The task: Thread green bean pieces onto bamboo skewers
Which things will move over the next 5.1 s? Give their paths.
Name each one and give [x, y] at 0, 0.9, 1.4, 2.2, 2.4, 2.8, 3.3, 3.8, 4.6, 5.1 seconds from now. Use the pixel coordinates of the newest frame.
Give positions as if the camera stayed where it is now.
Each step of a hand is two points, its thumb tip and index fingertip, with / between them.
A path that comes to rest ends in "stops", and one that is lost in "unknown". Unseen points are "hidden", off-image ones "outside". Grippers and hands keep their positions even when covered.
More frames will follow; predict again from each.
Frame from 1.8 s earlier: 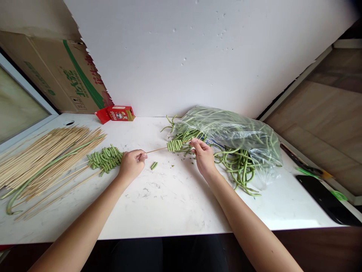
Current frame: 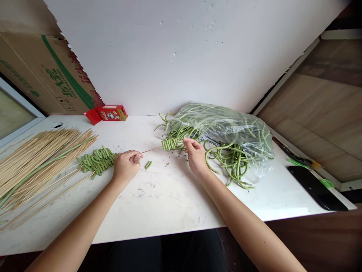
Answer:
bamboo skewer with green bean pieces: [161, 147] [155, 138] [153, 137] [154, 137] [154, 138] [155, 138] [159, 142] stops
short green bean piece: [149, 165] [149, 165] [149, 165] [148, 169] [148, 170] [177, 144] [188, 136] stops
left hand: [138, 156]/[142, 158] [136, 151]/[140, 152] [135, 148]/[139, 151] [135, 149]/[140, 151] [135, 149]/[140, 151] [136, 149]/[139, 152] [136, 151]/[139, 154] stops
right hand: [184, 138]/[183, 141] [163, 157]/[159, 153] [151, 166]/[145, 163] [150, 169]/[143, 168] [152, 167]/[144, 169] [177, 143]/[172, 143] [188, 135]/[188, 133] [187, 135]/[186, 133] stops

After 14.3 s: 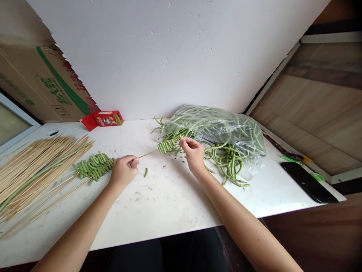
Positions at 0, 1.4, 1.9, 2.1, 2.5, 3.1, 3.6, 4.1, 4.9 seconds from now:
bamboo skewer with green bean pieces: [157, 150] [157, 151] [157, 151] [157, 151] [158, 151] [158, 151] [158, 149] [152, 142] [151, 141]
short green bean piece: [146, 172] [146, 172] [146, 172] [146, 172] [146, 172] [146, 172] [146, 172] [146, 172] [167, 151]
left hand: [135, 162]/[138, 164] [136, 162]/[138, 165] [136, 162]/[138, 165] [136, 162]/[138, 165] [136, 162]/[139, 165] [137, 162]/[139, 165] [136, 159]/[139, 162] [132, 155]/[136, 157] [131, 153]/[133, 157]
right hand: [181, 138]/[180, 140] [180, 139]/[179, 141] [179, 140]/[179, 142] [179, 140]/[178, 143] [179, 141]/[178, 143] [179, 141]/[178, 143] [177, 141]/[177, 143] [156, 166]/[147, 165] [166, 150]/[165, 146]

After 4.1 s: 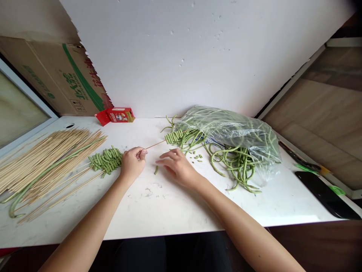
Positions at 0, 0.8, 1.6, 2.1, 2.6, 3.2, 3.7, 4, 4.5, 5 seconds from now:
short green bean piece: [156, 170] [178, 150] [193, 142] [193, 141] [194, 140] [194, 140] [193, 141] [192, 142] [190, 143] [192, 141]
right hand: [167, 164]/[158, 163] [178, 149]/[176, 146] [196, 138]/[194, 137] [196, 137]/[193, 139] [196, 137]/[193, 139] [195, 137]/[192, 139] [193, 137]/[191, 140] [192, 138]/[190, 141] [191, 140]/[188, 143] [196, 138]/[193, 139]

